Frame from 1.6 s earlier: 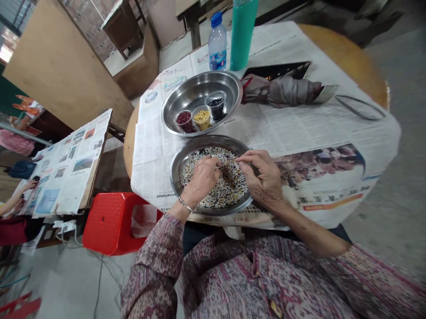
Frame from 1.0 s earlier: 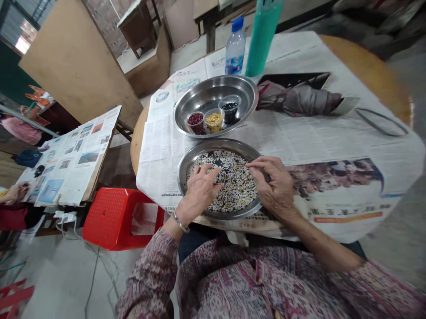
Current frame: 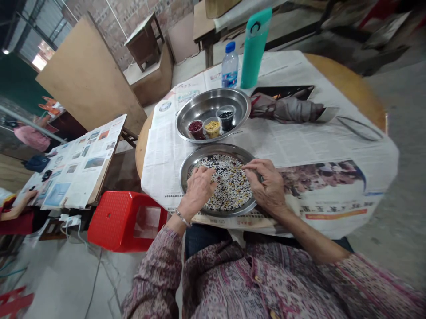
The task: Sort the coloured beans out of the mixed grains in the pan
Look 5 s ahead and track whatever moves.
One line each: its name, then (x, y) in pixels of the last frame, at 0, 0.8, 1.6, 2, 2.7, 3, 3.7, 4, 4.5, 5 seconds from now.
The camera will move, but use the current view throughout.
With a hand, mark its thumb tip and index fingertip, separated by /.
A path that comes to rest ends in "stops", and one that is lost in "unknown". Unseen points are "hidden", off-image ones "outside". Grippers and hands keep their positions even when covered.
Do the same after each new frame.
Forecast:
left hand: (216, 184)/(216, 176) (204, 187)/(207, 184) (202, 190)/(210, 184) (202, 193)/(207, 191) (197, 195)/(200, 190) (197, 194)/(201, 191) (199, 193)/(202, 196) (199, 193)/(202, 196) (199, 194)/(202, 195) (194, 193)/(195, 189)
right hand: (247, 171)/(240, 170) (240, 176)/(236, 175) (222, 191)/(215, 187) (232, 208)/(224, 214) (198, 195)/(191, 189) (220, 183)/(218, 186) (220, 209)/(212, 213) (208, 187)/(200, 189) (216, 188)/(213, 193) (195, 192)/(191, 192)

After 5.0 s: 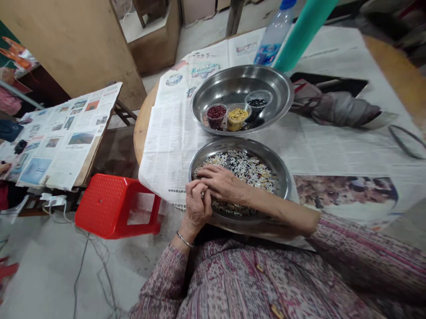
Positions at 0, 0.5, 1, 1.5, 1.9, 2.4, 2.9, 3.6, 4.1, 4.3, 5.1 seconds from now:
left hand: (207, 192)/(209, 188) (209, 191)/(213, 190) (211, 192)/(215, 191) (210, 192)/(214, 190) (208, 191)/(213, 188) (209, 190)/(214, 185) (219, 190)/(227, 176) (219, 171)/(219, 150) (228, 193)/(234, 186) (230, 202)/(236, 201) (215, 182)/(221, 169)
right hand: (203, 189)/(198, 188) (242, 187)/(236, 183) (225, 191)/(220, 194) (222, 201)/(214, 205) (204, 173)/(200, 165) (248, 173)/(238, 175) (240, 183)/(230, 176) (231, 159)/(221, 152) (239, 187)/(233, 190) (248, 203)/(240, 207) (243, 169)/(236, 166)

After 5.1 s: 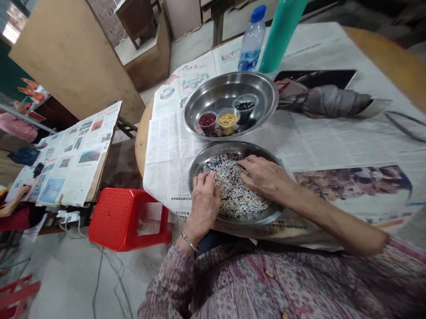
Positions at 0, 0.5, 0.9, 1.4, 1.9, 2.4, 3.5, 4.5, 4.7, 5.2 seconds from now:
left hand: (215, 187)/(219, 174) (220, 188)/(225, 177) (211, 193)/(218, 194) (212, 188)/(217, 188) (208, 191)/(213, 189) (204, 193)/(209, 189) stops
right hand: (242, 172)/(236, 169) (232, 183)/(225, 183) (238, 210)/(226, 212) (233, 186)/(228, 187) (222, 184)/(217, 186) (212, 205)/(209, 207) (241, 205)/(237, 211) (212, 187)/(209, 191) (211, 190)/(204, 190) (235, 165)/(229, 165)

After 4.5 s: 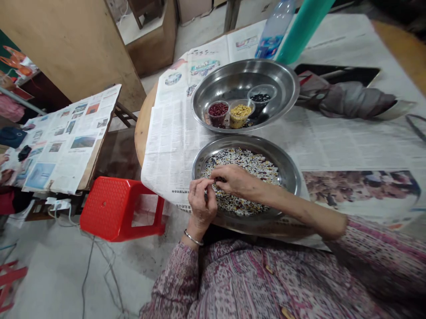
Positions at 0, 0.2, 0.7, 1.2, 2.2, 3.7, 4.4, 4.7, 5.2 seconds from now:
right hand: (216, 180)/(212, 185) (213, 184)/(206, 184) (242, 159)/(234, 160) (238, 181)/(229, 182) unknown

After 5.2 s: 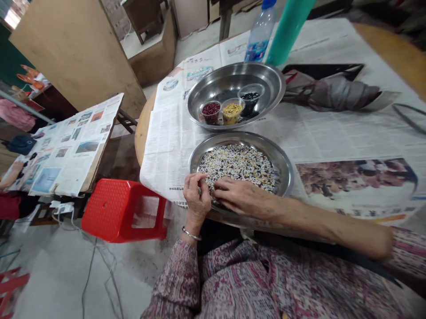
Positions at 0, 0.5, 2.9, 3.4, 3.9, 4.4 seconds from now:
right hand: (219, 197)/(217, 199) (234, 166)/(240, 171) unknown

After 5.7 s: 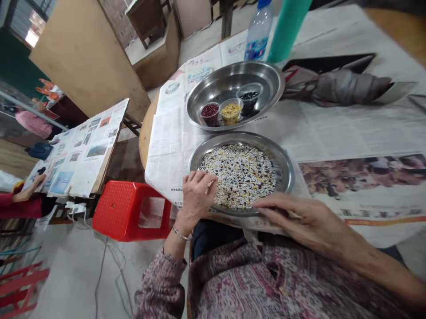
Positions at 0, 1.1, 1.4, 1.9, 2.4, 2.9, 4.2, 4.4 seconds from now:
left hand: (214, 179)/(218, 180) (201, 178)/(202, 179) (200, 176)/(202, 175) (195, 173)/(201, 171) stops
right hand: (259, 209)/(251, 209) (238, 174)/(232, 172) (217, 184)/(210, 185) (221, 172)/(218, 171) (233, 195)/(224, 197) (225, 161)/(219, 161) (228, 173)/(225, 169) (219, 177)/(213, 179)

